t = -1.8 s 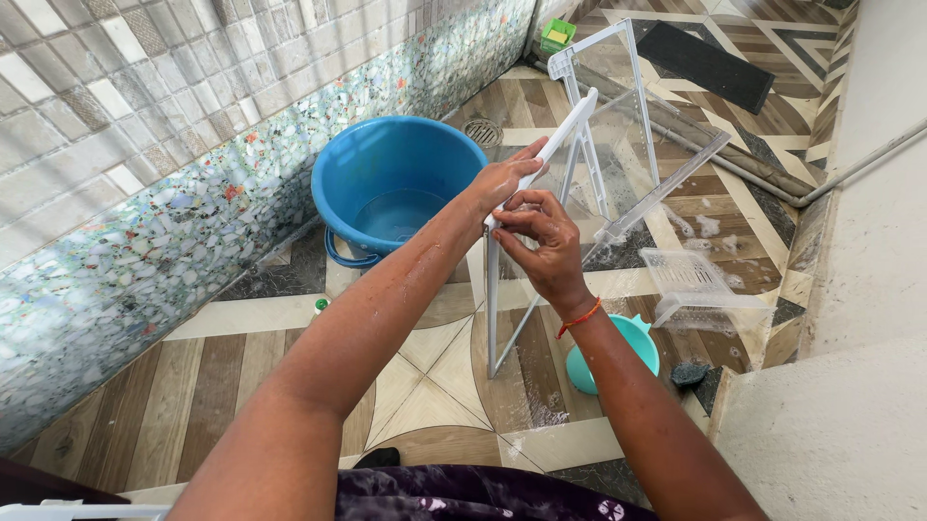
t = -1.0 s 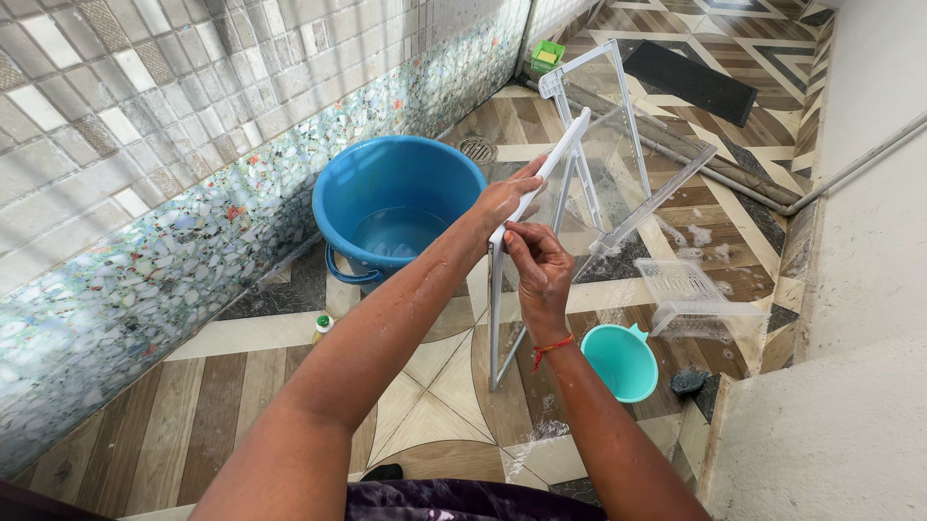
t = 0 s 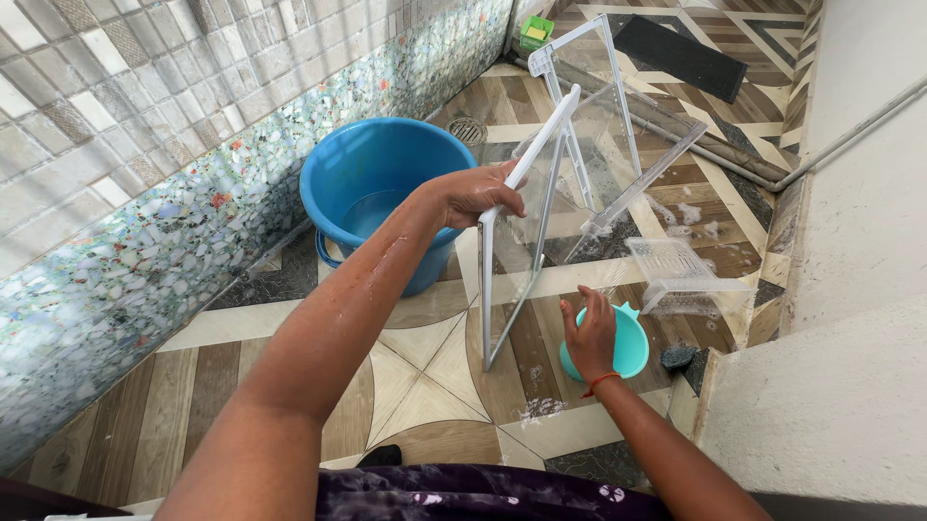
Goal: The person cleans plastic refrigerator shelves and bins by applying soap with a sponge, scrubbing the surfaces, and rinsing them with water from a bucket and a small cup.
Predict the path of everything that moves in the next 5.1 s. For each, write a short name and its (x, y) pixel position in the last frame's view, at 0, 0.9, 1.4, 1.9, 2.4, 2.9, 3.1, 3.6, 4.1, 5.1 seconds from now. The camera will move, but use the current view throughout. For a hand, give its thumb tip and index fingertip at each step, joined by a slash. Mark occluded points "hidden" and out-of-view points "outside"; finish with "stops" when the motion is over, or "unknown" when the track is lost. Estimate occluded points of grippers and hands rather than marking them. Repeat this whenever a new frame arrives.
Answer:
white-framed glass fridge shelf: (521, 232) (509, 241) (528, 225) (518, 218) (511, 223) (507, 213) (509, 213) (508, 219) (522, 236) hidden
turquoise plastic mug: (611, 344) (585, 242) (657, 347) (665, 244) (627, 213) (606, 350) stops
left hand: (530, 202)/(538, 152) (497, 182)/(488, 163) (507, 167)/(510, 146) (498, 139)/(488, 134) (490, 150)/(488, 134) (470, 153)/(465, 147) (471, 148)/(465, 147) (471, 172)/(466, 156) (510, 188)/(506, 182) unknown
right hand: (562, 301)/(579, 286) (579, 212)/(582, 193) (639, 320)/(649, 305) (681, 257)/(697, 244) (582, 177)/(596, 132) (604, 353)/(613, 350) (585, 364)/(594, 366) (555, 188)/(555, 118) (593, 161)/(603, 144) unknown

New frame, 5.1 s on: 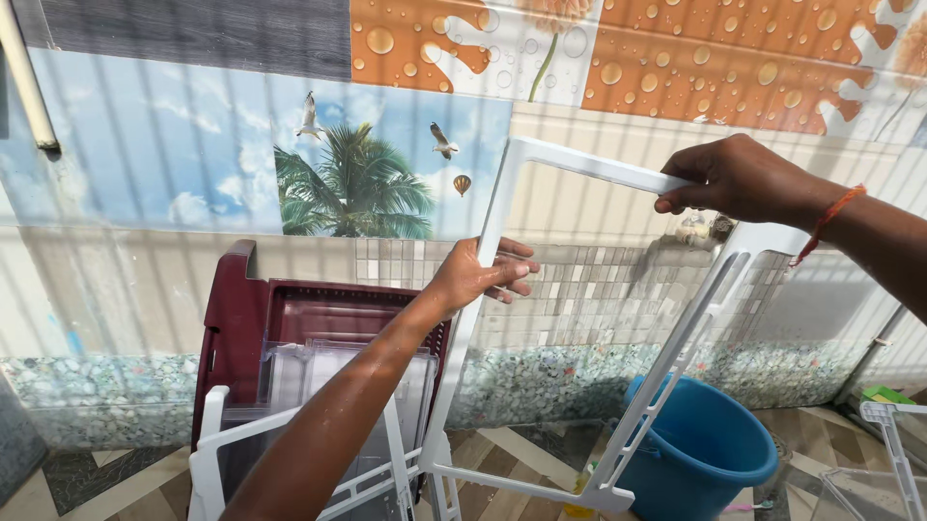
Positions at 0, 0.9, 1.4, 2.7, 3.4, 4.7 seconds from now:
white-framed glass fridge shelf: (587, 330) (670, 393) (686, 436) (651, 466) (649, 465) (662, 469)
dark green scrub sponge: hidden hidden hidden outside (801, 511) (767, 478)
left hand: (522, 266)/(526, 255) (481, 281)/(464, 275) (604, 324)/(606, 343) (621, 365)/(616, 379) (622, 373)/(616, 382) (626, 376)/(620, 387)
right hand: (655, 208)/(663, 194) (894, 387)/(884, 410) (879, 512)/outside outside outside/(791, 509) (730, 504)/(753, 476)

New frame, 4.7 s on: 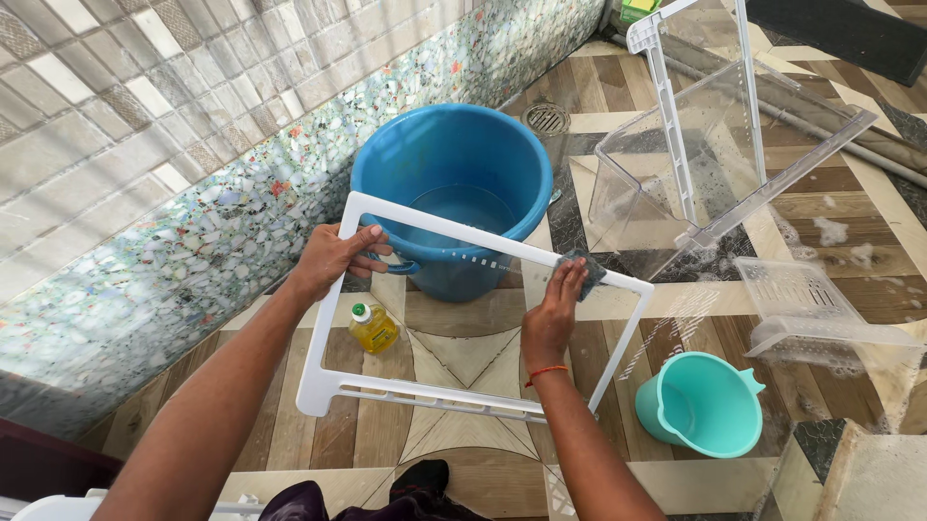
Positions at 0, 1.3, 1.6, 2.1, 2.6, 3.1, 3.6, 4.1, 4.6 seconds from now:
white-framed glass fridge shelf: (471, 321) (471, 341) (477, 339) (471, 325) (452, 337) (459, 342) (467, 336) (452, 312) (457, 326)
turquoise plastic mug: (701, 405) (701, 405) (701, 405) (701, 405) (701, 405) (713, 392) (561, 147) (481, 210) (483, 130)
dark green scrub sponge: (582, 274) (385, 209) (411, 215) (603, 266) (648, 307) (700, 353) (760, 408) stops
left hand: (375, 229)/(382, 239) (388, 253)/(392, 251) (392, 252)/(395, 249) (385, 246)/(389, 245) (371, 255)/(372, 253) (380, 255)/(381, 254) (398, 255)/(400, 254) (400, 254)/(405, 257) (404, 248)/(408, 251)
right hand: (554, 303)/(568, 259) (396, 247)/(367, 218) (411, 249)/(387, 213) (614, 268)/(605, 259) (709, 394)/(725, 373) (738, 401)/(738, 376) (540, 186)/(555, 144) (457, 238)/(452, 235) (502, 162)/(517, 136)

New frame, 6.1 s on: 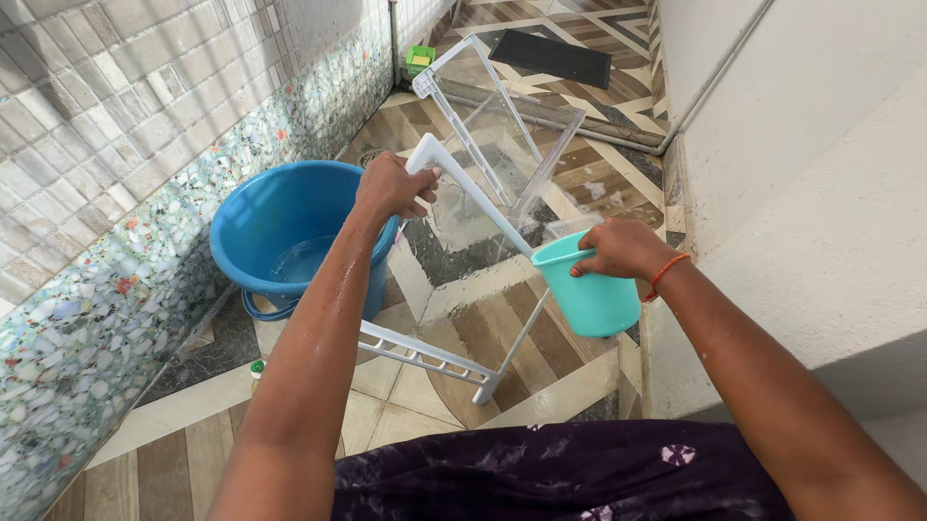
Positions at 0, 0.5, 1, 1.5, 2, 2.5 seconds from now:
white-framed glass fridge shelf: (442, 282) (466, 273) (469, 263) (477, 267) (496, 276) (441, 282)
turquoise plastic mug: (588, 284) (632, 291) (578, 211) (559, 235) (641, 193) (561, 296)
left hand: (437, 174)/(430, 191) (473, 170)/(465, 181) (472, 188)/(467, 154) (475, 193)/(474, 185) (498, 187)/(496, 188) (415, 214)/(410, 209)
right hand: (576, 277)/(588, 254) (612, 276)/(631, 262) (587, 215)/(613, 199) (551, 226)/(565, 196) (605, 210)/(612, 181) (559, 296)/(572, 287)

